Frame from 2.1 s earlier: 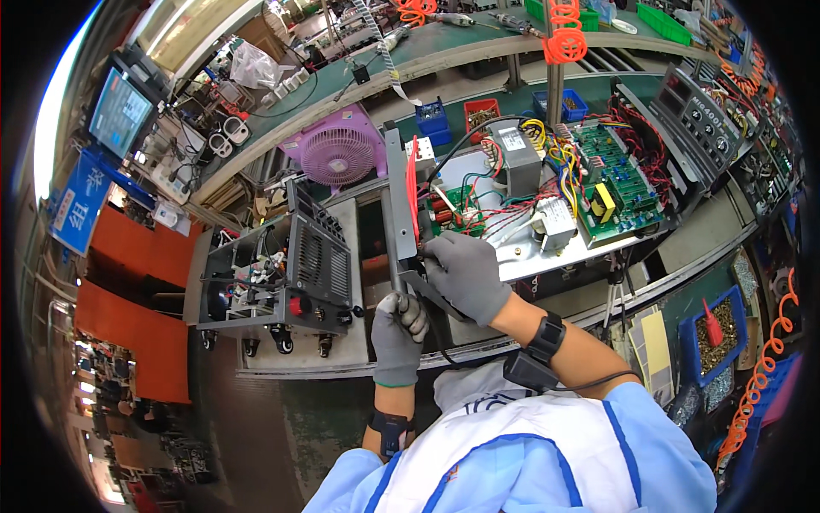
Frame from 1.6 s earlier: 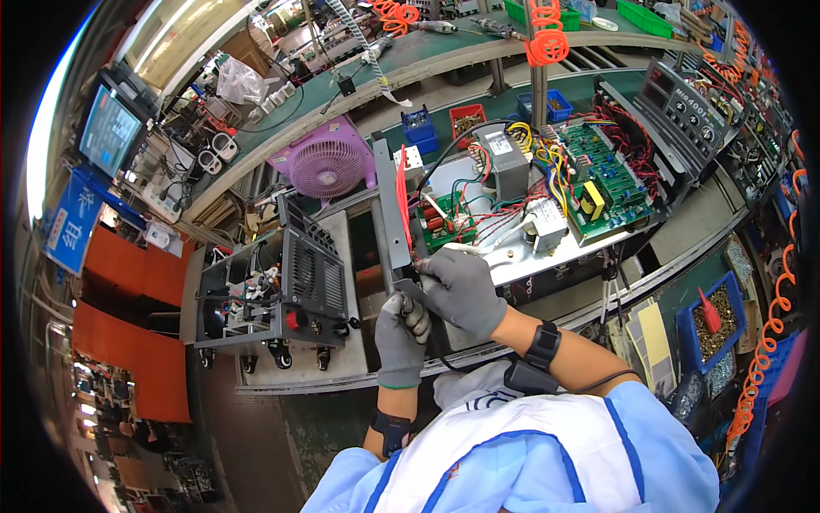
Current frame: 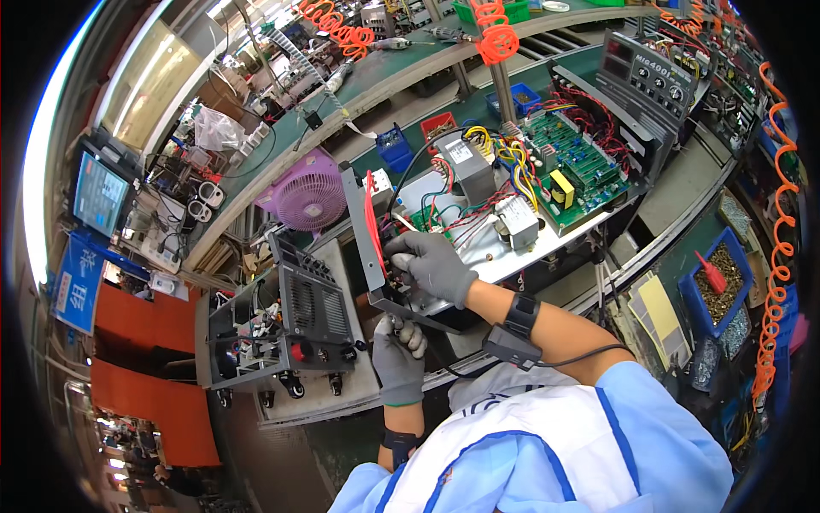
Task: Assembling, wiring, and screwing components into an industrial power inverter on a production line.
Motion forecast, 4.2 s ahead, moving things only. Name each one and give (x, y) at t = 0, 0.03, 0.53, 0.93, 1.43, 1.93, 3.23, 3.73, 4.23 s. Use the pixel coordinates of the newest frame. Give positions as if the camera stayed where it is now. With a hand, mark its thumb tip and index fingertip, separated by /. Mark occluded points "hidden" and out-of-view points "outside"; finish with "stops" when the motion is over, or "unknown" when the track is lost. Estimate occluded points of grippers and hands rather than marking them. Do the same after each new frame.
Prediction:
left hand: (384, 317)/(395, 326) (385, 317)/(396, 326) (380, 315)/(393, 327) (375, 319)/(389, 331) (381, 322)/(397, 320) (400, 323)/(411, 333) (393, 327)/(396, 314) (393, 328)/(396, 316) (413, 335)/(418, 321)
right hand: (393, 262)/(388, 253) (392, 259)/(387, 249) (380, 259)/(384, 256) (378, 267)/(380, 264) (397, 315)/(397, 310) (420, 330)/(423, 321) (396, 278)/(404, 277) (398, 287)/(399, 274) (419, 292)/(408, 285)

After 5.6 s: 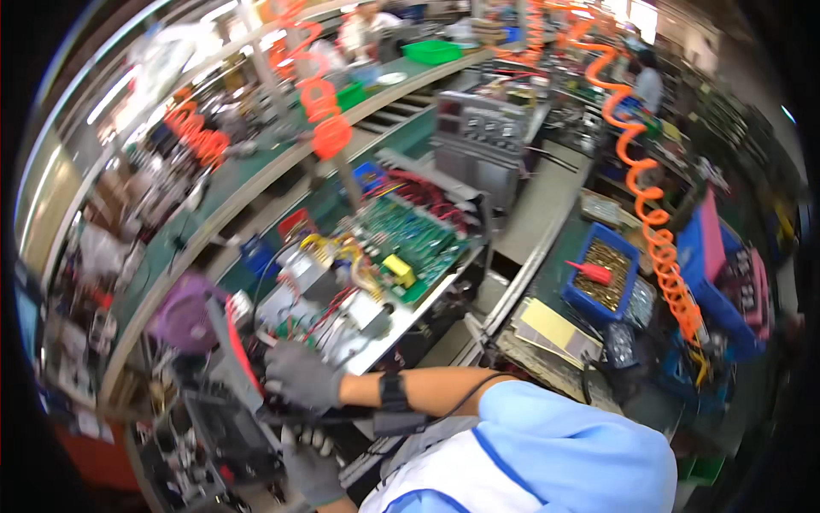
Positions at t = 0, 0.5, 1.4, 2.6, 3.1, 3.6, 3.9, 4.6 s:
left hand: (283, 426)/(295, 432) (277, 420)/(295, 431) (277, 420)/(293, 427) (318, 410)/(334, 387) (316, 429)/(322, 409) (297, 428)/(305, 413) stops
right hand: (272, 388)/(275, 379) (273, 384)/(276, 376) (297, 389)/(283, 381) (353, 414)/(346, 406) (284, 381)/(281, 373) (268, 378)/(266, 370) (268, 377)/(266, 366) (264, 370)/(266, 360)

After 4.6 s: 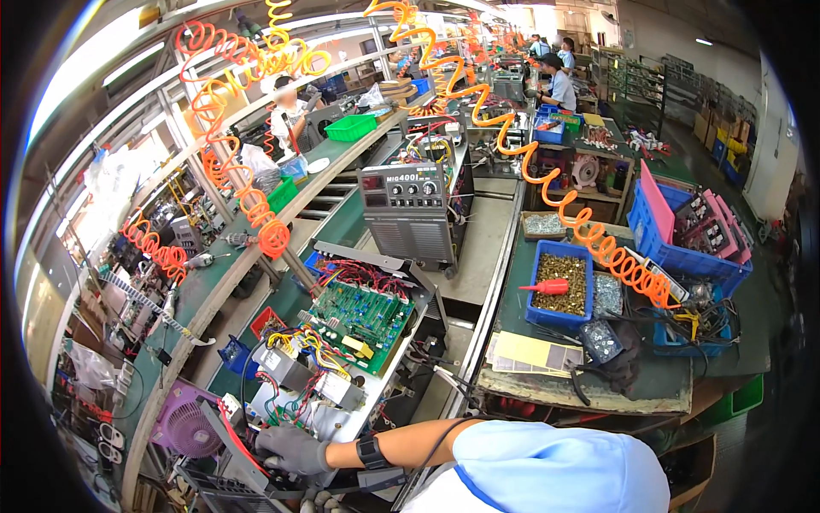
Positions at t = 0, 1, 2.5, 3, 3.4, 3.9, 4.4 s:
left hand: (305, 502)/(312, 489) (307, 501)/(314, 488) (329, 448)/(296, 436) (244, 470)/(218, 472) (267, 489)/(248, 477) (297, 495)/(286, 490) (284, 476)/(261, 473)
right hand: (265, 460)/(265, 452) (277, 466)/(274, 459) (517, 333)/(510, 343) (586, 294)/(592, 271) (339, 257)/(327, 250) (254, 244)/(238, 227) (254, 242)/(241, 222)

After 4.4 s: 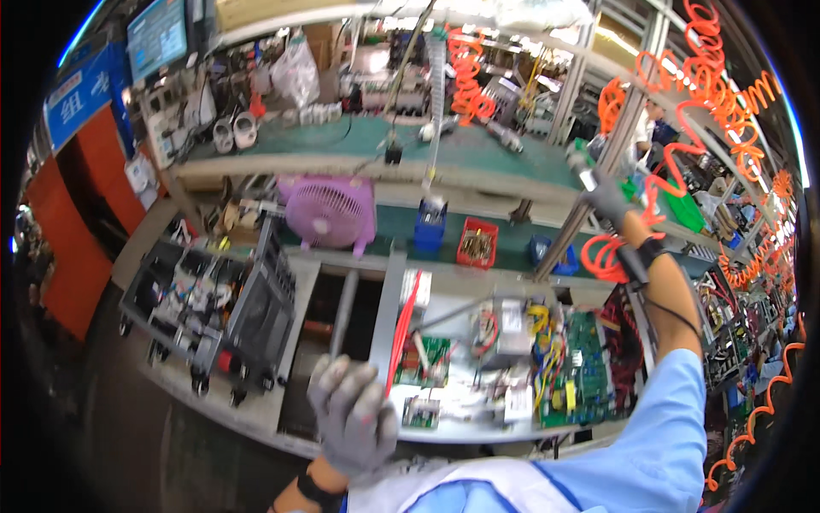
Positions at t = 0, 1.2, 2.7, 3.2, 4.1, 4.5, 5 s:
pneumatic screwdriver with orange coiled hose: (591, 178) (475, 384) (477, 412) (479, 420) (569, 165) stops
left hand: (385, 408)/(375, 388) (374, 391)/(346, 383) (419, 452)/(354, 394) (416, 452)/(350, 398) (395, 416)/(384, 368) (388, 388)/(388, 354) (381, 352)/(386, 344)
right hand: (583, 196)/(588, 166) (499, 419)/(451, 384) (494, 418)/(451, 418) (493, 424)/(452, 421) (562, 169)/(563, 161) (586, 289)/(573, 270) (652, 394)/(643, 378)

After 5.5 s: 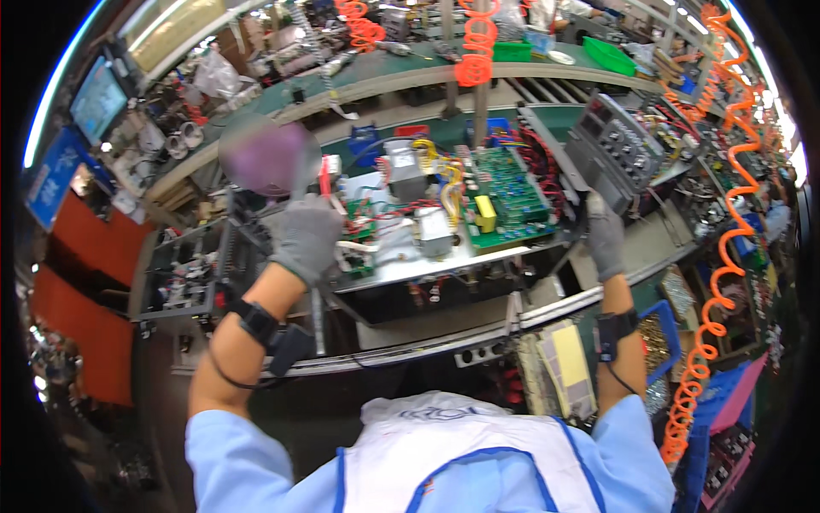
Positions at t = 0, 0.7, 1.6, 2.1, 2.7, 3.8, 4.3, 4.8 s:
thick black cable with white-sleeved lug: hidden hidden (522, 289) (522, 289) (522, 289) (522, 289) (533, 281) (514, 264)
left hand: (329, 223)/(325, 218) (306, 253)/(301, 229) (311, 229)/(301, 224) (319, 213)/(306, 208) (322, 207)/(313, 200) (322, 216)/(308, 207) (313, 211)/(298, 209) (264, 194)/(265, 176)
right hand: (592, 195)/(584, 193) (582, 336)/(574, 331) (487, 403)/(489, 395) (479, 423)/(481, 415) (470, 434)/(472, 428) (534, 349)/(546, 335) (532, 301)/(541, 282) (465, 461)/(465, 460)

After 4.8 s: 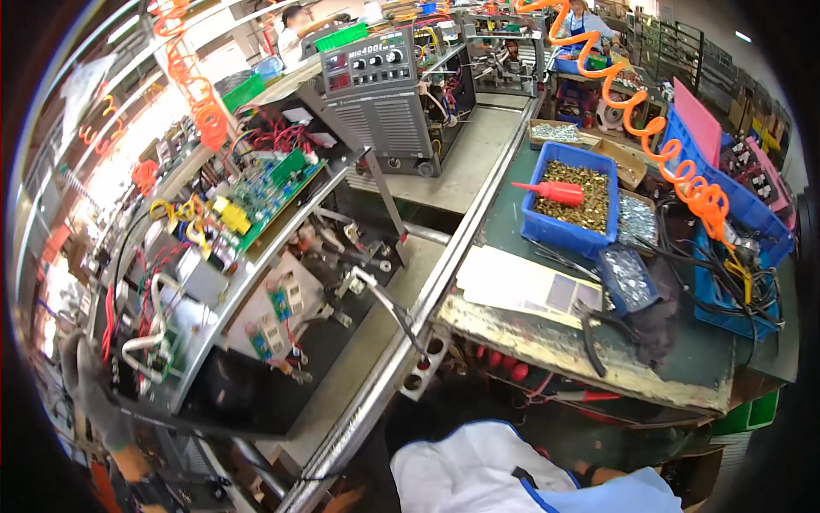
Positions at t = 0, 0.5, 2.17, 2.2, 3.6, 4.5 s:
thick black cable with white-sleeved lug: (359, 256) hidden (381, 256) (380, 253) (377, 263) (378, 197)
left hand: (82, 349)/(79, 333) (65, 369)/(73, 375) (270, 393)/(252, 380) (314, 383)/(302, 365) (321, 320)/(341, 309) (326, 332)/(328, 322)
right hand: (546, 463)/(547, 461) (511, 418)/(511, 422) (384, 265)/(370, 247) (381, 265)/(367, 249) (366, 310)/(359, 304) (369, 202)/(356, 200)

